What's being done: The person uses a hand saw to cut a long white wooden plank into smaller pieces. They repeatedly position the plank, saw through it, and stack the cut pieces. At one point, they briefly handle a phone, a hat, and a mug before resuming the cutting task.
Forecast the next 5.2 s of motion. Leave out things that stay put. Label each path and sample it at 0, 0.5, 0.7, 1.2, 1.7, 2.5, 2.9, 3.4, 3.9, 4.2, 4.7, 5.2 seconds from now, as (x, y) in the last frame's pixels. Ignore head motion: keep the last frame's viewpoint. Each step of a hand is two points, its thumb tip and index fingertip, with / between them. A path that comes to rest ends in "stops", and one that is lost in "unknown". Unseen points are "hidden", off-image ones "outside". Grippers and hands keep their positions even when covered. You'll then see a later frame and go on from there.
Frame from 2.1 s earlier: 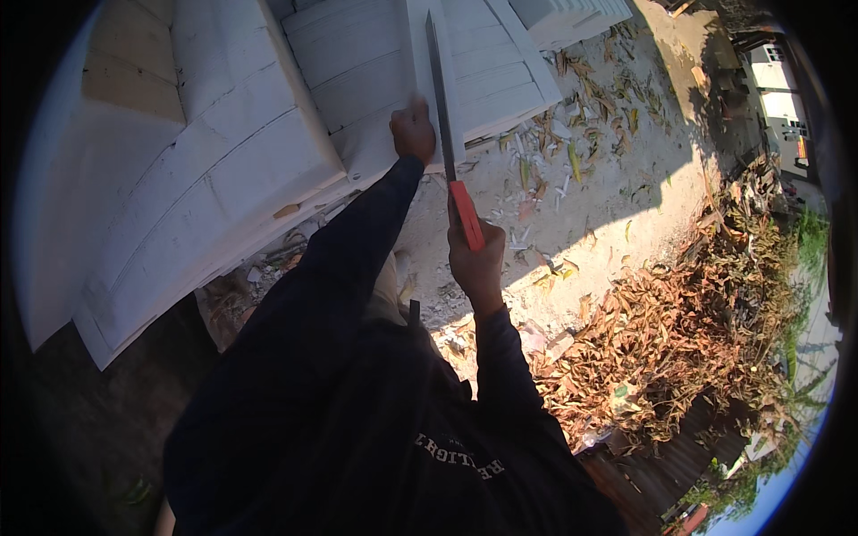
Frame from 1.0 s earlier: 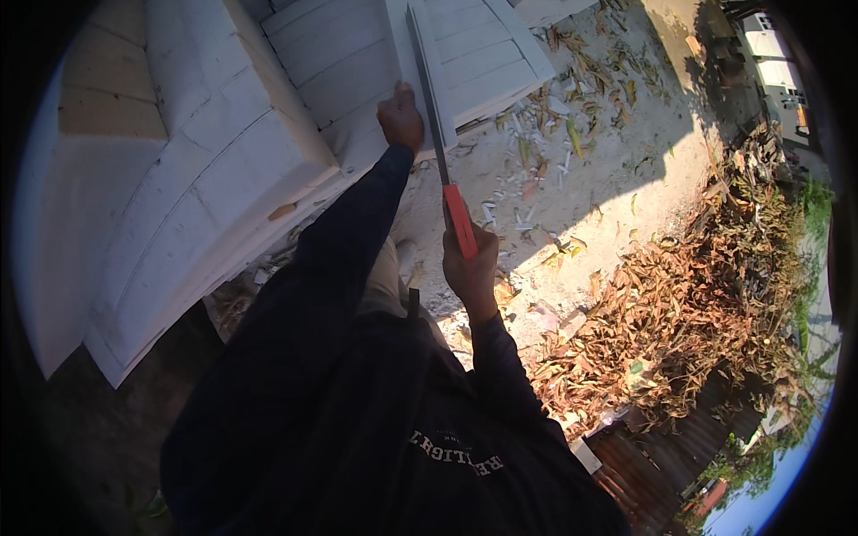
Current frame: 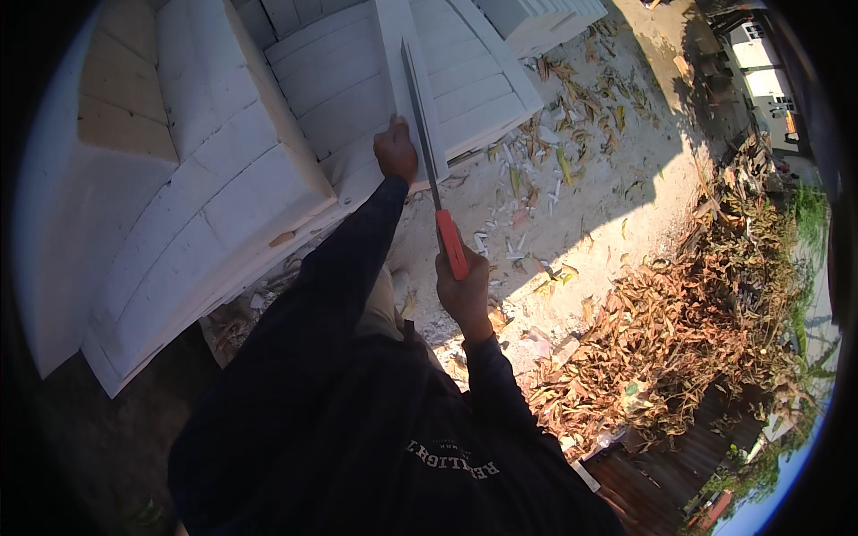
hand saw with red handle: (432, 174) (433, 184) (433, 191) (435, 180) (431, 213) (434, 204) (433, 200) (438, 213) (432, 204) (434, 218) (431, 195) (429, 189)
right hand: (444, 250)/(446, 255) (444, 265)/(442, 258) (445, 271)/(445, 278) (440, 264)/(442, 272) (448, 294)/(451, 306) (452, 291)/(454, 296) (449, 275)/(450, 268) (450, 300)/(456, 275) (442, 291)/(449, 253) (441, 303)/(448, 261) (441, 282)/(447, 241) (447, 272)/(450, 250)

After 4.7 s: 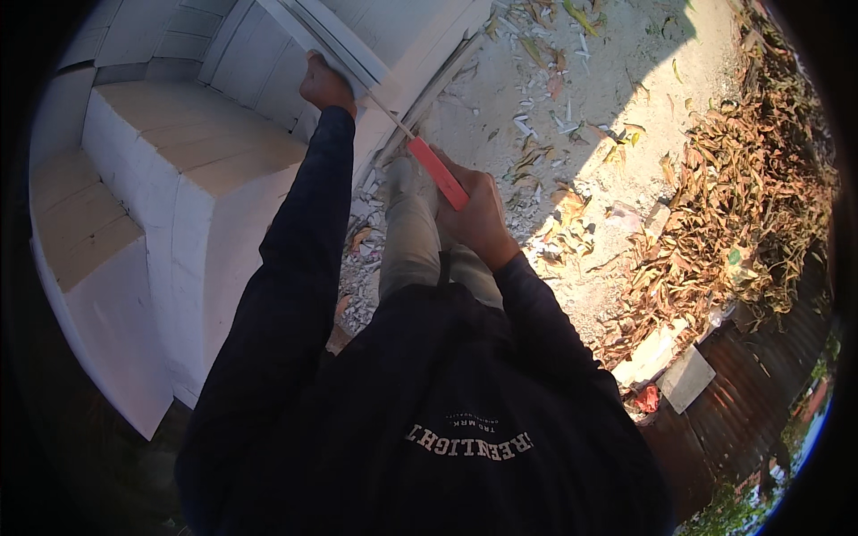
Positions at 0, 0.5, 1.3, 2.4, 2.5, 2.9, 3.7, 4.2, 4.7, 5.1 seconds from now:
hand saw with red handle: (385, 110) (378, 105) (394, 119) (620, 100) (624, 112) (620, 146) (622, 169) (605, 152) (567, 33) (480, 1)
long white plank with saw cuts: (306, 24) (309, 22) (333, 35) (300, 13) (305, 13) (310, 11) outside outside outside outside
left hand: (310, 54)/(329, 52) (323, 53)/(329, 55) (319, 50)/(331, 58) outside/(258, 16) outside/(264, 16) (309, 4)/(268, 13) outside outside outside (355, 6)/(350, 14)
right hand: (444, 198)/(430, 150) (441, 186)/(435, 159) (460, 206)/(453, 171) (632, 160)/(633, 152) (631, 168)/(632, 161) (624, 190)/(624, 180) (614, 209)/(615, 206) (609, 199)/(613, 189) (598, 96)/(595, 82) (553, 89)/(546, 59)

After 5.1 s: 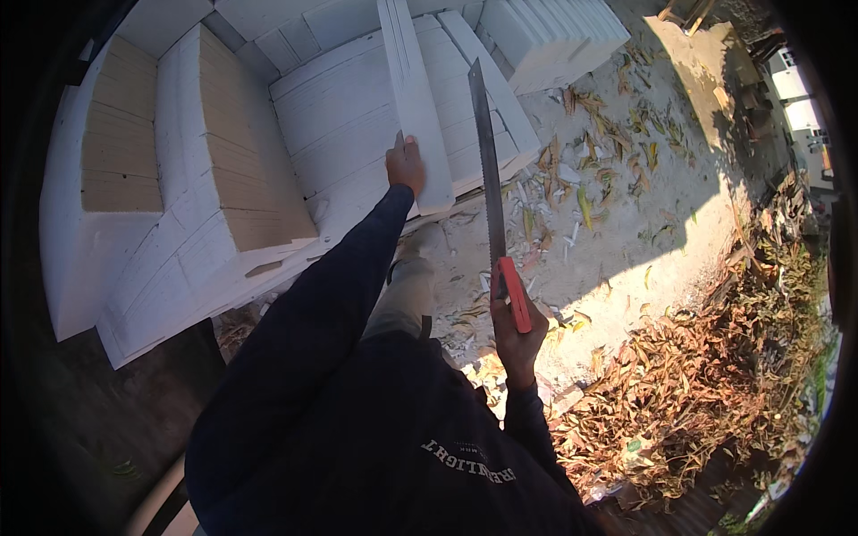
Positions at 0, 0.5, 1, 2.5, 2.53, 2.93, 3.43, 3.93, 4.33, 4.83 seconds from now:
hand saw with red handle: (493, 208) (446, 204) (435, 182) (433, 191) (433, 192) (434, 200) (433, 185) (432, 167) (437, 184) (433, 162)
long white plank with saw cuts: (416, 100) (413, 110) (411, 115) (420, 114) (420, 115) (416, 120) (417, 116) (419, 117) (419, 118) (417, 110)
left hand: (412, 137)/(405, 136) (421, 139)/(410, 121) (423, 142)/(421, 120) (410, 144)/(403, 131) (410, 144)/(403, 131) (406, 145)/(400, 131) (408, 144)/(401, 130) stops
right hand: (502, 301)/(512, 275) (460, 293)/(470, 260) (452, 261)/(456, 227) (446, 262)/(451, 230) (444, 268)/(450, 237) (443, 274)/(450, 245) (442, 262)/(448, 229) (443, 242)/(450, 209) (444, 259)/(451, 230) (447, 234)/(447, 217)

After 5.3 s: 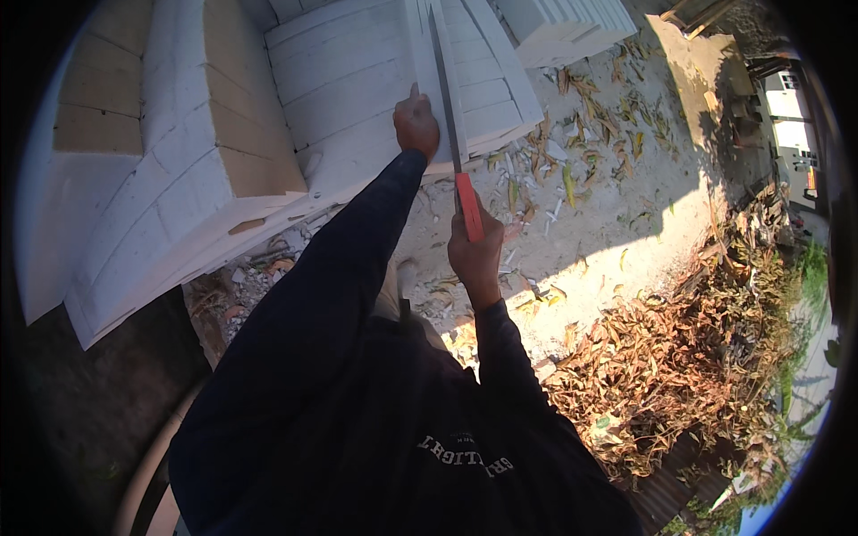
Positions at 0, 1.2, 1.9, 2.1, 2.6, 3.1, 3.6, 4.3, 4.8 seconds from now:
hand saw with red handle: (453, 137) (458, 124) (458, 104) (453, 156) (459, 176) (458, 125) (462, 125) (461, 184) (461, 153)
right hand: (461, 217)/(464, 186) (460, 207)/(463, 179) (467, 187)/(468, 163) (459, 236)/(466, 206) (465, 246)/(469, 221) (463, 200)/(466, 180) (465, 200)/(469, 173) (462, 269)/(468, 241) (466, 235)/(469, 210)

